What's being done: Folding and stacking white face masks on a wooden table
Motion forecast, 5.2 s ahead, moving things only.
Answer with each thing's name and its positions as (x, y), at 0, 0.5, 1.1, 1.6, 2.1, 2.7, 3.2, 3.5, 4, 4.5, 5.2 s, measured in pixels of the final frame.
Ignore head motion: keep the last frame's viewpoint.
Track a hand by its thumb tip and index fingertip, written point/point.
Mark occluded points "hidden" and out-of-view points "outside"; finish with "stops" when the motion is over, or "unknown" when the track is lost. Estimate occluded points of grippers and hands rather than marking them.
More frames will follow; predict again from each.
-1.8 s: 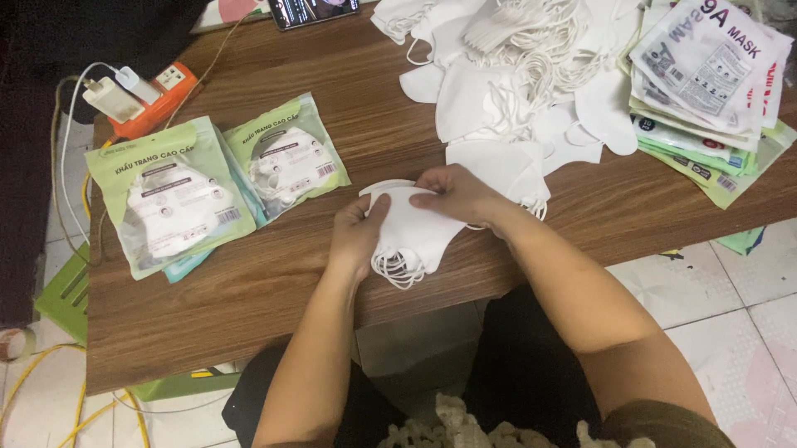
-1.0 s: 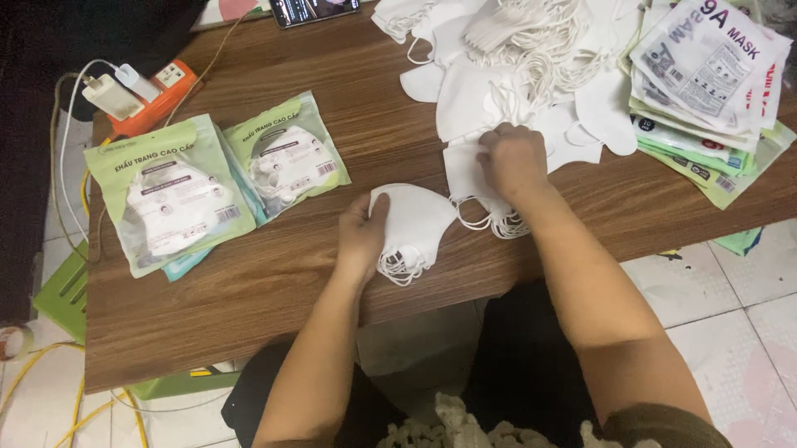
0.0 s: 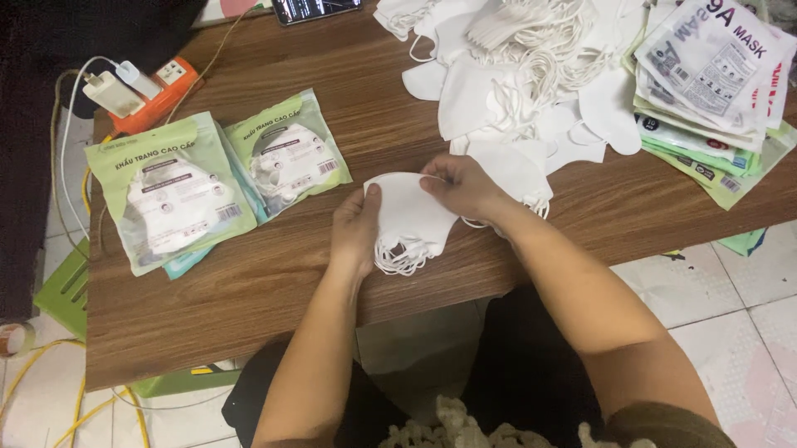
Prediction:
stack of white face masks: (408, 220) (401, 212) (398, 208) (402, 213) (389, 219) (357, 189) (334, 178) (365, 197) (391, 211) (398, 216) (405, 216)
white face mask: hidden (503, 175) (503, 175) (493, 177) (442, 201) hidden hidden hidden hidden hidden hidden
small bunch of white face masks: hidden hidden hidden hidden hidden (412, 224) (403, 227) (465, 185) (484, 170) hidden hidden
white face mask: hidden hidden hidden hidden hidden hidden hidden hidden hidden (482, 163) (414, 206)
left hand: (377, 185)/(388, 187) (370, 185)/(377, 185) (363, 182)/(371, 177) (370, 191)/(369, 177) (377, 199)/(386, 184) (315, 174)/(323, 181) (284, 173)/(292, 176) (323, 175)/(330, 179) (361, 184)/(367, 186) (370, 187)/(376, 188) (379, 186)/(387, 186)
right hand: (423, 183)/(420, 181) (443, 243)/(434, 242) (555, 303)/(570, 295) (510, 167)/(509, 147) (448, 170)/(442, 164) (420, 174)/(423, 167) (395, 233)/(409, 197) (473, 190)/(475, 152) (504, 163)/(503, 134) (504, 166)/(505, 148) (426, 193)/(427, 187)

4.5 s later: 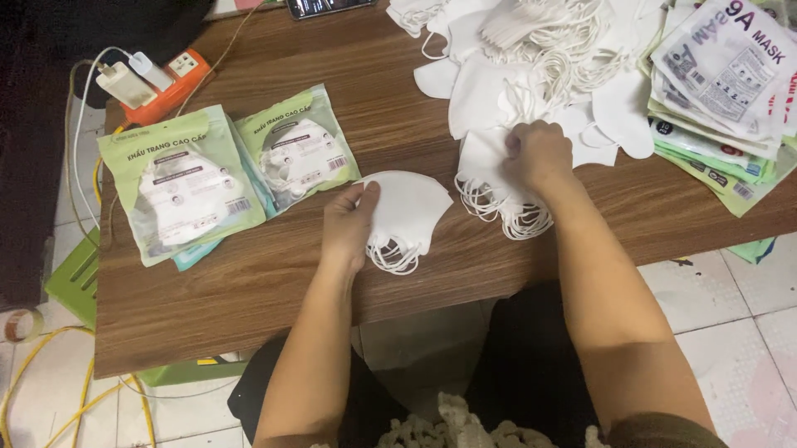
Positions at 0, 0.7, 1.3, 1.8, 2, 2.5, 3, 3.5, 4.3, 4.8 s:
stack of white face masks: (403, 213) (411, 214) (415, 214) (410, 214) (416, 223) (415, 220) (419, 223) (419, 217) (428, 195) (441, 203)
white face mask: (489, 162) (420, 204) (417, 210) hidden hidden hidden hidden hidden hidden hidden
white face mask: hidden hidden hidden (509, 161) (509, 161) (509, 161) (487, 131) (493, 62) (458, 134) hidden
left hand: (377, 184)/(383, 185) (385, 182)/(394, 182) (393, 187)/(398, 185) (378, 186)/(383, 184) (386, 195)/(390, 193) (385, 193)/(392, 194) (393, 198)/(398, 200) (396, 188)/(396, 188) (399, 164)/(408, 165) (420, 169)/(426, 169)
right hand: (511, 165)/(513, 147) (433, 190)/(434, 185) (425, 197)/(425, 191) (559, 245)/(537, 228) unknown

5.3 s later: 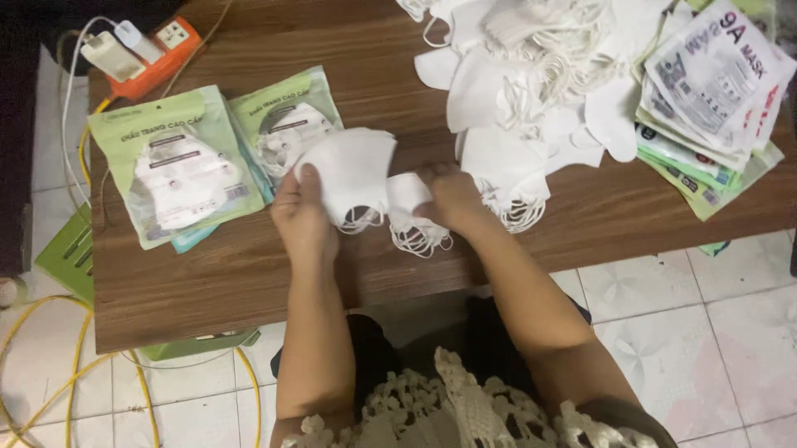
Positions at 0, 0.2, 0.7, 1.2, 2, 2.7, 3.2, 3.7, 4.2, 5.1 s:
stack of white face masks: (350, 172) (341, 171) (367, 199) (381, 208) (376, 207) (396, 224) (393, 224) (397, 211) (394, 211) (397, 220)
small bunch of white face masks: (413, 209) (404, 227) (466, 178) (475, 168) hidden hidden hidden hidden hidden hidden
white face mask: hidden hidden hidden hidden (475, 157) (404, 219) (395, 220) hidden hidden hidden
white face mask: hidden hidden hidden hidden hidden (495, 155) (495, 155) (485, 157) (477, 160) (402, 214)
left hand: (308, 165)/(313, 155) (298, 166)/(302, 156) (327, 182)/(334, 175) (348, 190)/(355, 180) (346, 189)/(351, 182) (369, 193)/(376, 186) (371, 195)/(380, 190) (365, 195)/(372, 189) (362, 193)/(367, 186) (370, 195)/(376, 187)
right hand: (413, 212)/(417, 174) (400, 231)/(407, 187) (471, 179)/(477, 142) (495, 151)/(499, 118) (493, 134)/(496, 129) (404, 195)/(407, 186) (393, 200)/(398, 180) (446, 160)/(452, 145) (494, 147)/(501, 129) (408, 187)/(411, 182)

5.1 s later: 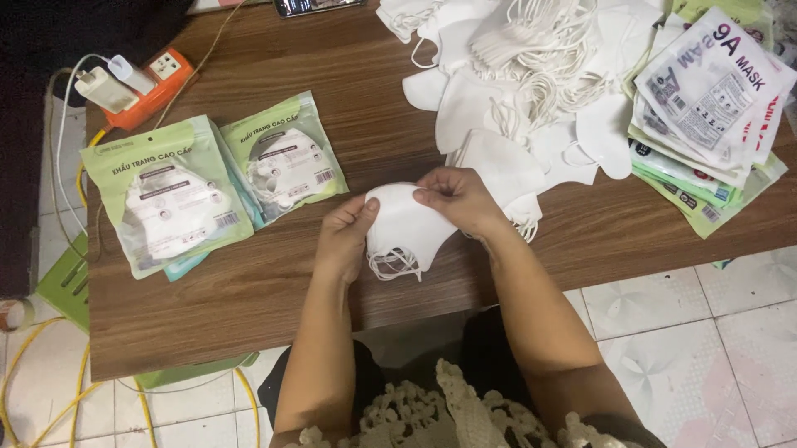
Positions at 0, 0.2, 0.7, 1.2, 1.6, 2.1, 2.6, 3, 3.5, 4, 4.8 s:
white face mask: (501, 164) (501, 164) (501, 164) (501, 164) (490, 168) (418, 224) hidden hidden hidden hidden hidden
white face mask: hidden hidden hidden hidden hidden (494, 168) (494, 168) (487, 168) (496, 168) (437, 217) (416, 220)
left hand: (377, 201)/(382, 194) (381, 203)/(387, 195) (386, 215)/(377, 178) (378, 216)/(384, 194) (377, 214)/(380, 194) (378, 199)/(381, 194) (371, 197)/(375, 197) (364, 193)/(372, 193) (369, 198)/(369, 195) (373, 196)/(378, 193) (376, 199)/(377, 197)
right hand: (415, 196)/(418, 190) (411, 199)/(413, 193) (410, 211)/(412, 189) (498, 171)/(517, 142) (506, 151)/(508, 143) (421, 196)/(419, 190) (492, 164)/(508, 137) (504, 163)/(511, 147) (513, 146)/(518, 143) (447, 184)/(448, 174) (427, 206)/(429, 189)

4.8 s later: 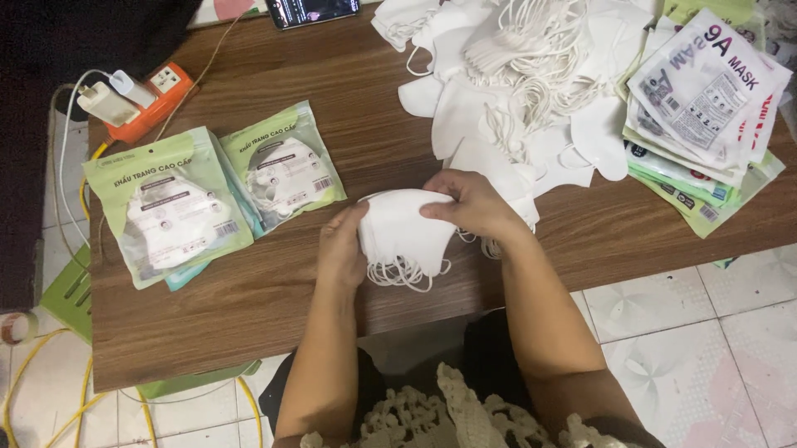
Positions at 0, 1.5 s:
white face mask: (496, 172) (410, 211)
right hand: (423, 211)/(425, 195) (447, 191)/(450, 189)

